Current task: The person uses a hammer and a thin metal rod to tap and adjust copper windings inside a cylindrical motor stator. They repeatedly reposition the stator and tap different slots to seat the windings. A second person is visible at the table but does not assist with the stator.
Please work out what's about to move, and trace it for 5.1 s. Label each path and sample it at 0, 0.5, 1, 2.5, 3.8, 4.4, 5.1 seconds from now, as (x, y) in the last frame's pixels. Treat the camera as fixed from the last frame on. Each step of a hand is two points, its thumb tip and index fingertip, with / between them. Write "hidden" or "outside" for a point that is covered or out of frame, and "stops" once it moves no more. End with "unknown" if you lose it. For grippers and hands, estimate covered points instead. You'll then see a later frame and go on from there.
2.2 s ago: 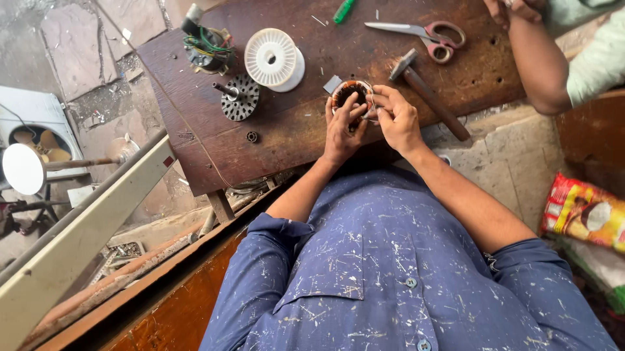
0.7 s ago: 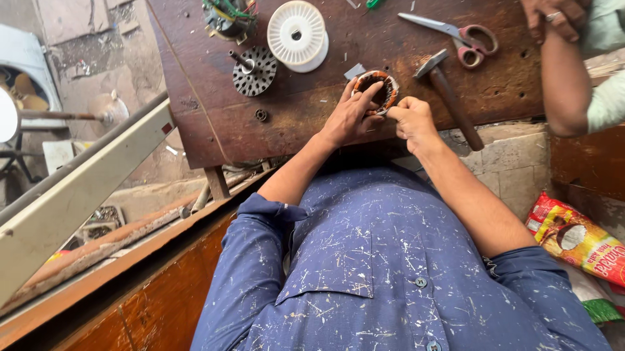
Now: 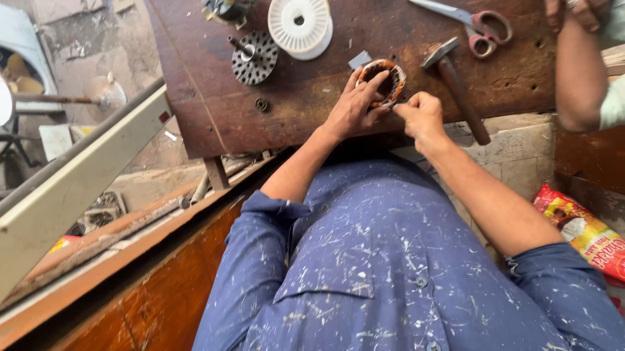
thin metal rod: (388, 107) (397, 101) (408, 94) (395, 113) hidden hidden (398, 103)
left hand: (385, 111)/(384, 71) (387, 112)/(388, 62) (385, 104)/(385, 80) (387, 109)/(383, 68) (391, 105)/(374, 67) stops
right hand: (394, 105)/(410, 108) (388, 102)/(403, 110) (443, 76)/(442, 74) (404, 109)/(404, 111) (393, 95)/(380, 73) (391, 91)/(375, 60) (407, 106)/(412, 96)

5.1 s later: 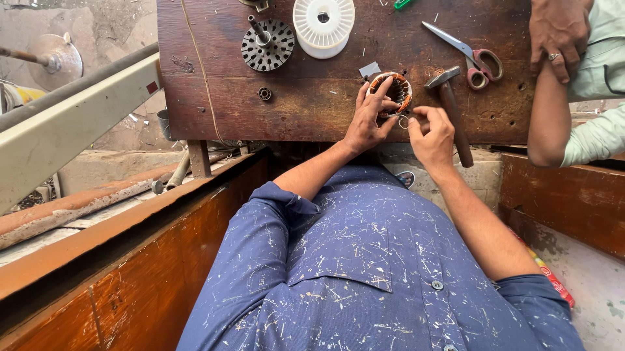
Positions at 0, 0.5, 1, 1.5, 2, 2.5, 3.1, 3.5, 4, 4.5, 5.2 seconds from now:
left hand: (396, 119)/(388, 77) (397, 118)/(389, 78) (396, 119)/(389, 77) (397, 119)/(390, 77) (396, 119)/(391, 79) (395, 119)/(392, 79) (396, 119)/(396, 83) (395, 119)/(393, 82) (393, 120)/(394, 77) (391, 122)/(405, 85) (391, 124)/(400, 106)
right hand: (410, 120)/(415, 112) (413, 113)/(416, 108) (402, 115)/(401, 108) (411, 107)/(416, 96) (407, 126)/(407, 124) (405, 98)/(404, 94) (403, 114)/(401, 104) (403, 108)/(404, 104) (420, 97)/(416, 99) (415, 119)/(411, 121) (402, 119)/(405, 128)

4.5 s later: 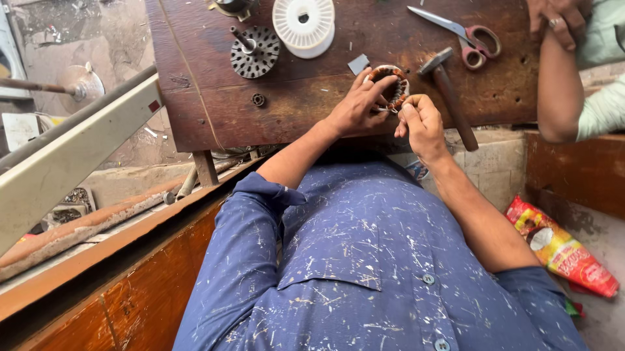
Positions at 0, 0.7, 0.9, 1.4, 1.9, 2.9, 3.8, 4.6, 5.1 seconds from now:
wooden-handled hammer: (451, 98) (451, 98) (451, 98) (451, 98) (451, 98) (451, 98) (451, 98) (450, 99) (423, 127)
left hand: (385, 114)/(394, 75) (385, 115)/(392, 97) (382, 116)/(391, 108) (376, 118)/(388, 109) (378, 114)/(386, 97) (382, 114)/(389, 107) (373, 117)/(386, 108) (381, 116)/(378, 58) (382, 116)/(377, 61)
right hand: (408, 108)/(405, 111) (397, 109)/(401, 118) (396, 111)/(398, 121) (419, 116)/(421, 112) (405, 107)/(393, 101) (397, 107)/(394, 103) (412, 109)/(391, 99) (448, 115)/(458, 91) (421, 137)/(422, 116)

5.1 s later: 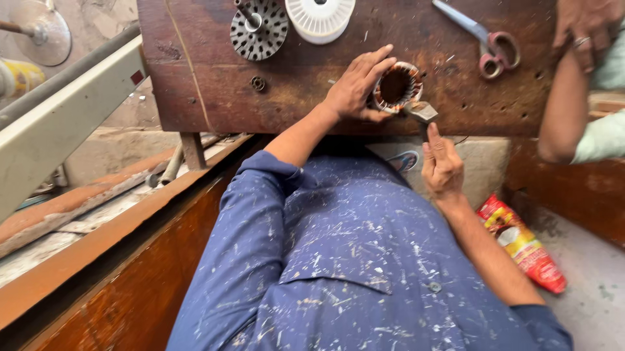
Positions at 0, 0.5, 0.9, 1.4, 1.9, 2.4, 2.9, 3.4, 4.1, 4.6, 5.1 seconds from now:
wooden-handled hammer: (430, 135) (396, 124) (467, 98) (463, 116) stops
left hand: (389, 117)/(393, 59) (387, 122)/(392, 56) (388, 114)/(391, 57) (385, 114)/(395, 106) (389, 110)/(396, 101) (390, 110)/(394, 101) (393, 116)/(397, 109) (390, 110)/(396, 102) (392, 112)/(396, 102) (388, 111)/(396, 102) (394, 114)/(401, 96)
right hand: (427, 146)/(432, 126) (394, 133)/(395, 113) (459, 109)/(474, 92) (414, 110)/(404, 100) (409, 115)/(416, 105) (397, 120)/(393, 121) (414, 107)/(417, 110) (398, 115)/(403, 109) (399, 125)/(400, 112) (403, 125)/(401, 117) (404, 125)/(404, 120)

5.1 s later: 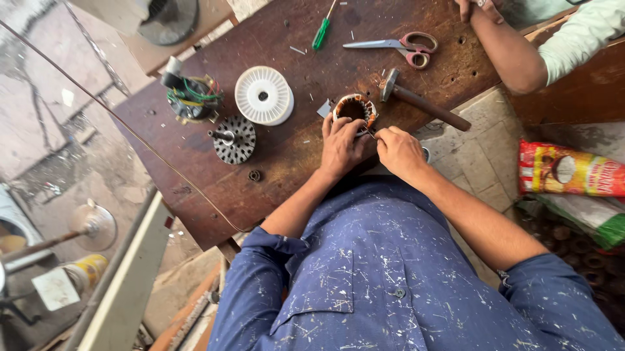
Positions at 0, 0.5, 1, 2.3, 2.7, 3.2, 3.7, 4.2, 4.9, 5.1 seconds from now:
left hand: (366, 137)/(362, 121) (370, 128)/(365, 123) (371, 121)/(365, 125) (370, 121)/(366, 125) (359, 134)/(364, 118) (361, 136)/(364, 122) (358, 145)/(363, 124) (358, 134)/(361, 128) (364, 159)/(367, 156) (365, 161)/(364, 143)
right hand: (381, 140)/(378, 136) (377, 142)/(379, 138) (376, 141)/(377, 139) (380, 142)/(380, 136) (372, 151)/(365, 138) (373, 153)/(368, 133) (372, 152)/(367, 133) (367, 145)/(362, 143) (356, 141)/(356, 141) (362, 137)/(364, 136)

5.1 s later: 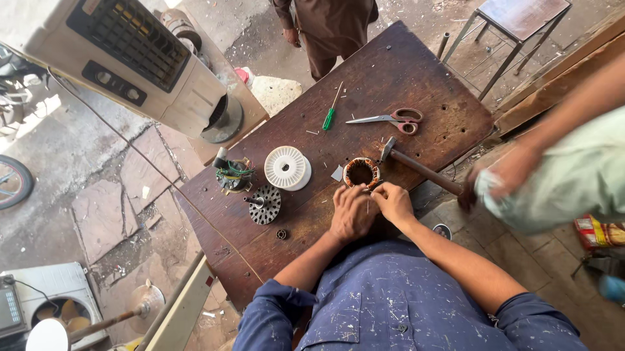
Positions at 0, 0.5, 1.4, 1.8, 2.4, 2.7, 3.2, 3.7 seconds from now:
thin metal rod: (369, 193) (373, 191) (381, 186) (383, 188) (387, 190) (387, 187) (384, 182) hidden
left hand: (373, 212)/(369, 195) (361, 195)/(367, 174) (381, 194)/(368, 177) (387, 171)/(382, 165) (382, 181)/(379, 178) (387, 190)/(381, 184) (387, 184)/(386, 187) (391, 189)/(389, 190)
right hand: (370, 193)/(373, 192) (377, 199)/(376, 199) (390, 185)/(390, 182) (387, 186)/(389, 187) (390, 192)/(388, 192) (390, 188)/(390, 189) (390, 185)/(389, 184) (394, 183)/(392, 181)

